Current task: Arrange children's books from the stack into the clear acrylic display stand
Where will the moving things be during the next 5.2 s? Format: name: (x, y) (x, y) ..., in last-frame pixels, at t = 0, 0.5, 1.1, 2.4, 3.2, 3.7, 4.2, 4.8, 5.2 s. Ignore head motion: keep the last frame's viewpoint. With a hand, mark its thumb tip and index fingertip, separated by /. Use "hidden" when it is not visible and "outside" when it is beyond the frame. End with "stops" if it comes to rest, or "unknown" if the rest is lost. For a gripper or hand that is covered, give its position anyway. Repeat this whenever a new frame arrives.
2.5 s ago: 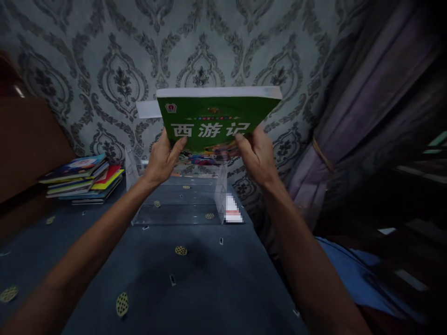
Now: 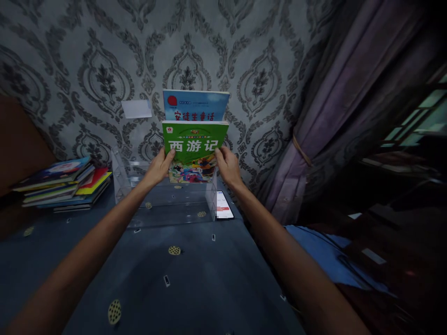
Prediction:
small blue book with cartoon carp: (54, 172) (54, 172) (54, 172) (47, 172) (45, 183) (46, 190) (50, 209) (56, 232) (57, 256)
left hand: (174, 149)/(176, 148) (174, 151)/(175, 153) (175, 160)/(170, 156) (71, 182)/(69, 172) (65, 197)/(67, 187) (63, 209)/(72, 191) (60, 236)/(74, 213) (47, 269)/(76, 238) (42, 299)/(79, 261)
right hand: (216, 146)/(213, 154) (216, 147)/(213, 151) (218, 161)/(217, 155) (177, 258)/(172, 256) (177, 260)/(171, 259) (177, 260)/(171, 261) stops

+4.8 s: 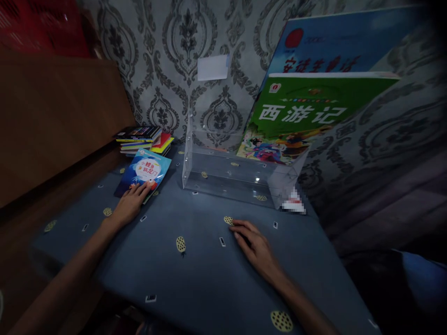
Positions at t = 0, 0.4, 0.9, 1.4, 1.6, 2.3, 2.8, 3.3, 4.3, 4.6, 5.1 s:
small blue book with cartoon carp: (144, 176) (146, 193) (148, 202) (152, 211) (155, 219) (205, 233) (229, 235) (243, 240) (248, 242) (252, 245) (251, 243)
left hand: (136, 200)/(152, 185) (136, 217)/(154, 202) (145, 193)/(144, 184) (149, 204)/(149, 194) (152, 211)/(155, 200) (202, 221)/(210, 218) (229, 226)/(232, 222) (254, 267)/(256, 252) (255, 261)/(255, 255) stops
right hand: (235, 233)/(227, 230) (235, 233)/(227, 231) (235, 234)/(226, 232) (235, 235)/(226, 231) (235, 235)/(226, 231) (239, 229)/(228, 222) (255, 225)/(245, 221) (268, 245)/(261, 254) (271, 257)/(260, 254) (271, 267)/(260, 257) (274, 264)/(262, 259)

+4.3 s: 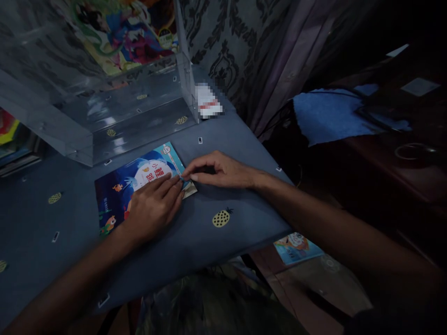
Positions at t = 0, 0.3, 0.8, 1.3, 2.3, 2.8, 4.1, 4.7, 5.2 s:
small blue book with cartoon carp: (143, 188) (142, 189) (143, 188) (142, 189) (144, 190) (155, 210) (163, 180) (159, 177) (159, 177)
left hand: (182, 192)/(185, 184) (181, 192)/(184, 183) (182, 194)/(183, 184) (186, 197)/(183, 184) (140, 179)/(142, 166) (141, 187)/(137, 181) (148, 175)/(150, 173) (193, 210)/(188, 193) (192, 210)/(188, 199)
right hand: (190, 178)/(182, 182) (194, 188)/(185, 185) (197, 182)/(187, 186) (191, 192)/(182, 188) (191, 192)/(190, 199) (190, 170)/(185, 174) (172, 147)/(168, 141) (175, 150)/(169, 142) (205, 187)/(186, 189)

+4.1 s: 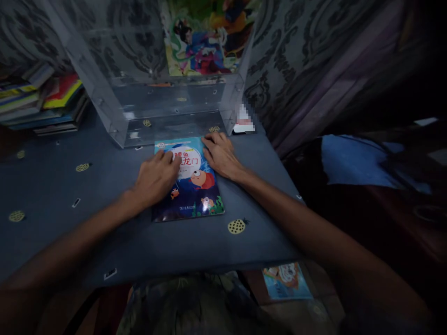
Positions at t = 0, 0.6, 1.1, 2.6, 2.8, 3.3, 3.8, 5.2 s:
small blue book with cartoon carp: (186, 177) (187, 173) (193, 172) (196, 173) (196, 173) (197, 173) (197, 174) (192, 173)
left hand: (178, 168)/(177, 167) (215, 211)/(213, 195) (216, 212)/(212, 200) (214, 208)/(214, 201) (213, 209)/(216, 202) (214, 209)/(216, 203) (213, 209)/(215, 202) (213, 215)/(217, 202)
right hand: (203, 149)/(198, 142) (205, 153)/(200, 144) (232, 193)/(215, 190) (228, 206)/(221, 204) (228, 206)/(220, 205) (228, 206)/(220, 205) (229, 205)/(221, 205) (232, 227)/(218, 215)

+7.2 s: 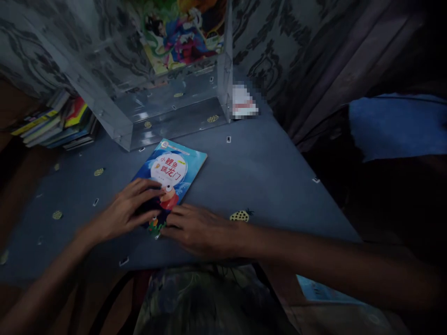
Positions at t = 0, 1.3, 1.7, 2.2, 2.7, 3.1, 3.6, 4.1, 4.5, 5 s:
small blue book with cartoon carp: (164, 181) (161, 188) (161, 187) (160, 191) (163, 188) (164, 186) (161, 187) stops
left hand: (160, 210)/(168, 194) (157, 235)/(163, 223) (147, 231)/(165, 223) (151, 230)/(159, 219) (165, 223)/(167, 215) (167, 216)/(163, 220) stops
right hand: (173, 237)/(166, 234) (177, 221)/(171, 213) (178, 221)/(171, 214) (173, 217)/(167, 206) (171, 211)/(171, 205) (181, 207)/(179, 206) (173, 223)/(178, 207) (180, 206)/(174, 203) (175, 215)/(174, 205) (179, 215)/(175, 208)

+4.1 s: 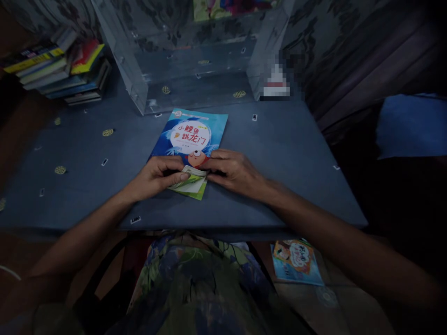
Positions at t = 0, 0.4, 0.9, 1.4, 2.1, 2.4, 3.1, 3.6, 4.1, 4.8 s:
left hand: (193, 176)/(189, 183) (192, 176)/(189, 183) (193, 175)/(188, 183) (193, 174)/(184, 185) (193, 174)/(184, 185) (193, 175)/(186, 185) (193, 176)/(187, 187) (189, 182)/(197, 184) (167, 165)/(168, 156) (181, 185)/(174, 158)
right hand: (202, 173)/(194, 171) (199, 180)/(194, 172) (201, 181)/(196, 175) (201, 177)/(196, 176) (199, 179)/(196, 177) (203, 177)/(196, 178) (201, 189)/(195, 182) (206, 202)/(196, 191) (207, 202)/(199, 191) (220, 184)/(211, 174)

